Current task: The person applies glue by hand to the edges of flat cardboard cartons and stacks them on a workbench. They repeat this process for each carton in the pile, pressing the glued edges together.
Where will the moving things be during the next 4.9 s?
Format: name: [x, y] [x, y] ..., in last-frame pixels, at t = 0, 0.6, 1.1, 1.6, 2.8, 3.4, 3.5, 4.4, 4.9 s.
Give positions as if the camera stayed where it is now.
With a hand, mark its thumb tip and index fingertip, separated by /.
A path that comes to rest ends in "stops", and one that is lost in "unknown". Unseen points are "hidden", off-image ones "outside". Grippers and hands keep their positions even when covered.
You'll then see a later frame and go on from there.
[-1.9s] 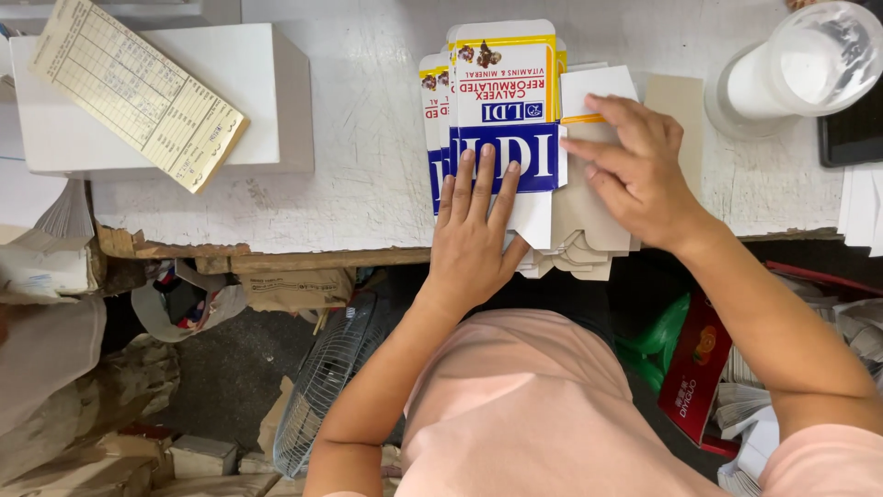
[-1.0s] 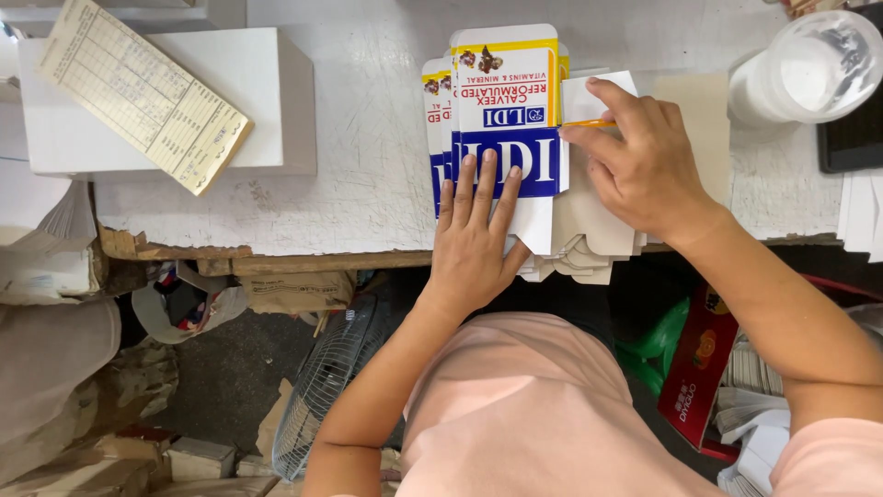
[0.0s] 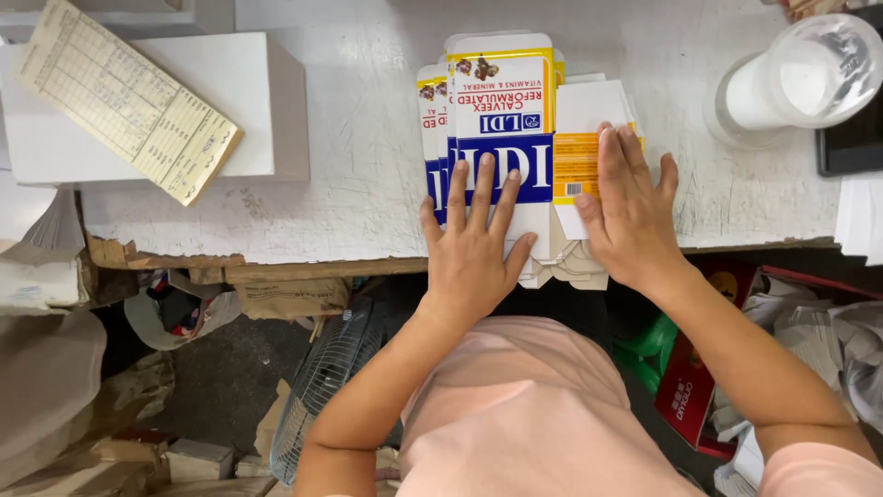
left hand: [533, 234]/[515, 172] [573, 221]/[562, 158] [572, 225]/[567, 163] [573, 226]/[565, 160] [521, 242]/[509, 169] [521, 238]/[509, 169] [523, 239]/[509, 168] [529, 247]/[510, 175] [547, 253]/[510, 176]
right hand: [580, 196]/[607, 131] [579, 188]/[612, 112] unknown

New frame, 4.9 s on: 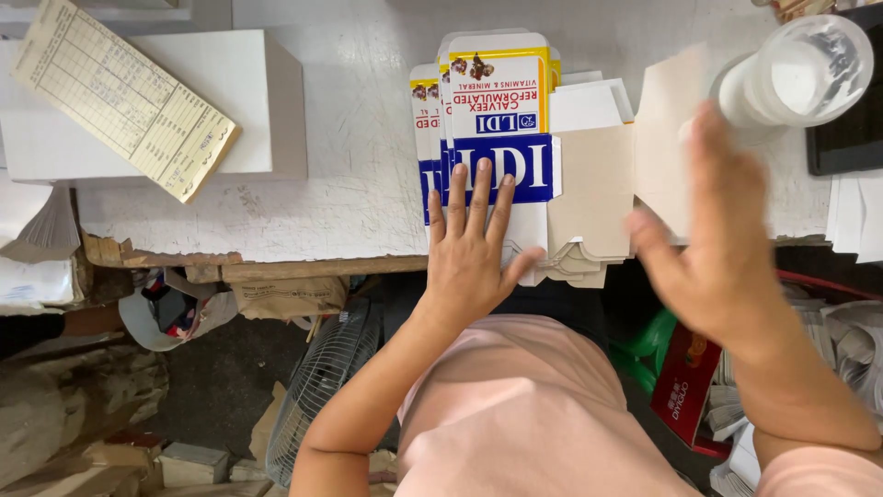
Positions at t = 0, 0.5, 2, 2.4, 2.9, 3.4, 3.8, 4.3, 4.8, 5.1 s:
printed LDI cardboard carton: [546, 163] [531, 161] [529, 155] hidden hidden hidden hidden hidden hidden hidden
printed LDI cardboard carton: hidden hidden hidden [522, 167] [534, 161] [549, 164] [547, 166] [535, 162] stops
left hand: [543, 254]/[507, 178] [529, 236]/[507, 177] [563, 212]/[555, 153] [570, 237]/[548, 195] [508, 249]/[498, 171] [522, 248]/[504, 170] stops
right hand: [637, 200]/[704, 118] [567, 185]/[597, 117] [691, 90]/outside [568, 210]/[570, 146] [616, 188]/[655, 110] [755, 132]/[787, 92] [781, 129]/[799, 99] [572, 168]/[556, 143] [575, 175]/[557, 159] [655, 182]/[659, 149]

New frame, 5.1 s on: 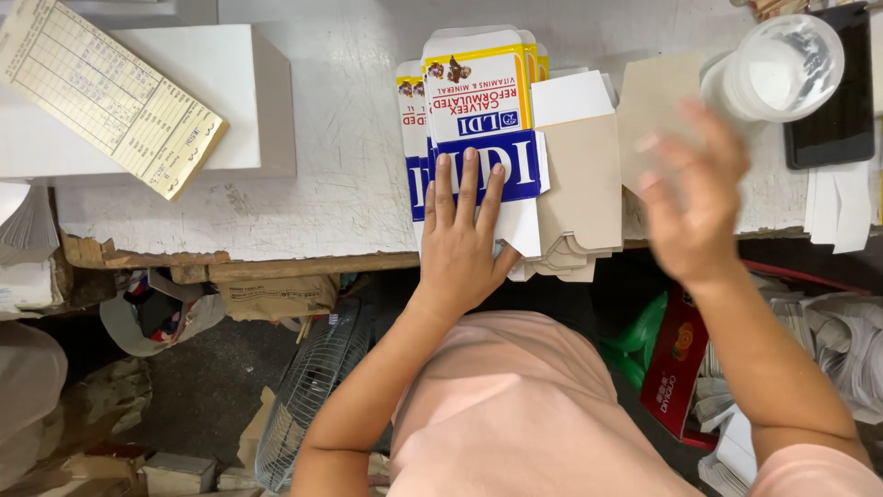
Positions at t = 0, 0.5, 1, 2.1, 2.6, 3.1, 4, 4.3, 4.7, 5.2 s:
printed LDI cardboard carton: [530, 157] [518, 159] [520, 157] [515, 152] [511, 150] [511, 145] hidden hidden hidden hidden
printed LDI cardboard carton: hidden hidden hidden hidden hidden hidden [524, 153] [548, 153] stops
left hand: [519, 247]/[498, 168] [521, 230]/[497, 167] [522, 230]/[500, 168] [556, 211]/[546, 151] [555, 212]/[546, 150] [553, 207]/[544, 145] [480, 231]/[429, 159] [522, 239]/[512, 161] stops
right hand: [646, 178]/[650, 146] [574, 189]/[594, 121] [568, 184]/[581, 117] unknown

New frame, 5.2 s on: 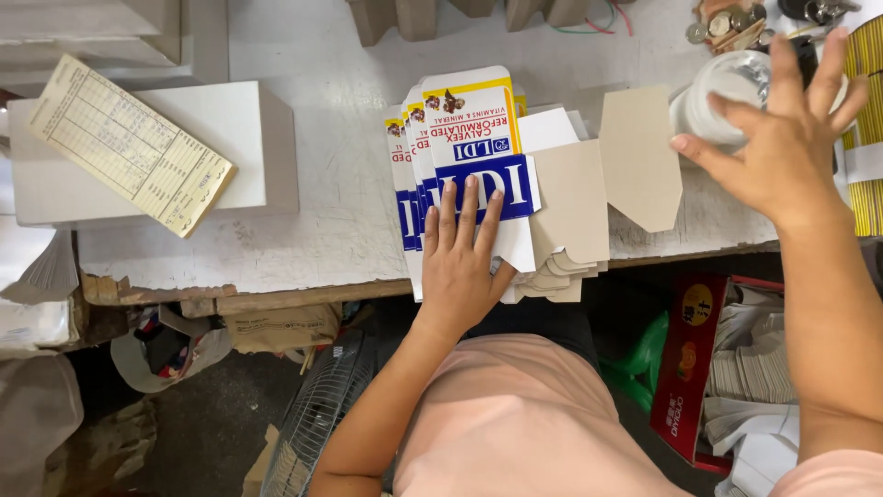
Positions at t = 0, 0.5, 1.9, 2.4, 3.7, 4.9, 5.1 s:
left hand: [513, 261]/[496, 191] [516, 260]/[498, 191] [513, 259]/[496, 189] [519, 246]/[494, 186] [547, 231]/[538, 176] [537, 233]/[537, 172] [536, 234]/[540, 172]
right hand: [689, 150]/[726, 117] [704, 146]/[730, 119] [575, 224]/[550, 214] [573, 212]/[593, 126] [550, 187]/[581, 116] [505, 225]/[528, 206] [504, 225]/[523, 210]

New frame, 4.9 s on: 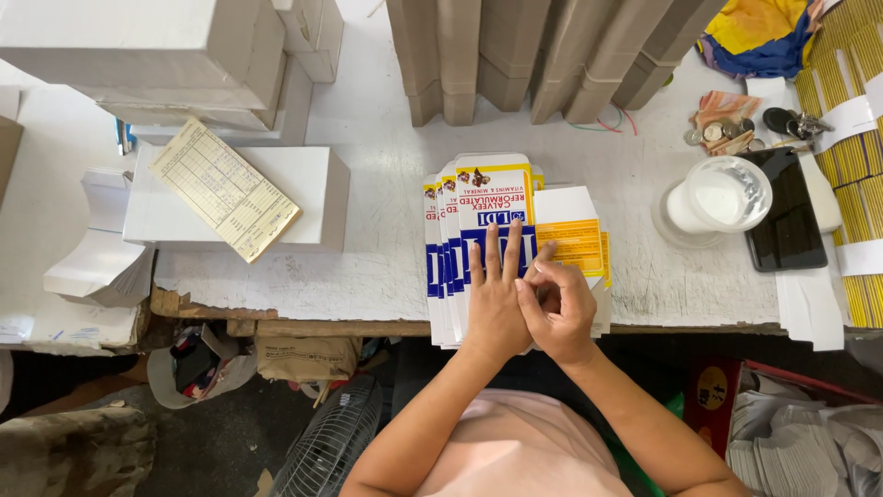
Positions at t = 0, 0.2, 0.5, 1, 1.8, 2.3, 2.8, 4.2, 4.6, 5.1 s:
right hand: [521, 279]/[541, 263] [520, 280]/[536, 267] [521, 280]/[536, 269] [518, 283]/[532, 276] [521, 285]/[536, 276] [668, 270]/[681, 256] [650, 270]/[674, 251] [650, 269]/[671, 252] [647, 270]/[668, 253] [644, 266]/[662, 248]

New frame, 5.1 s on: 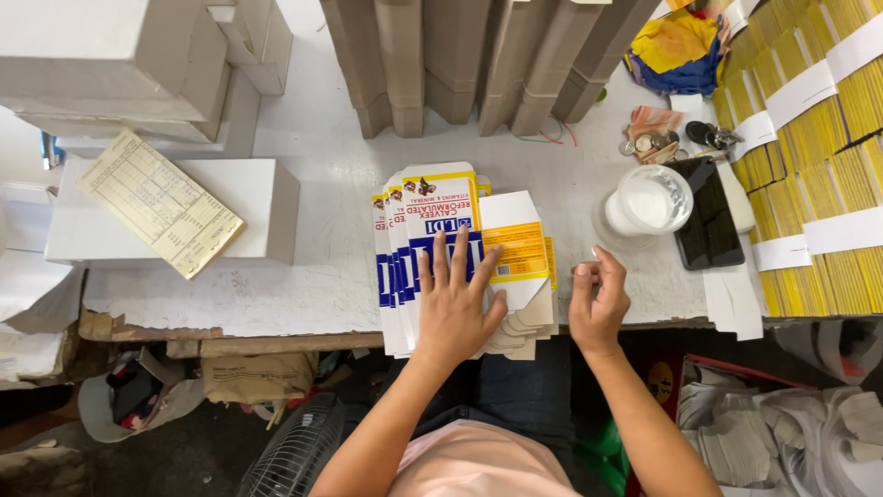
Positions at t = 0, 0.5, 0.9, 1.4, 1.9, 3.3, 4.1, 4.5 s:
right hand: [580, 266]/[595, 248] [579, 267]/[592, 249] [579, 268]/[598, 248] [579, 267]/[602, 243] [582, 264]/[605, 241] [580, 265]/[601, 244] [567, 261]/[590, 229] [566, 262]/[591, 229]

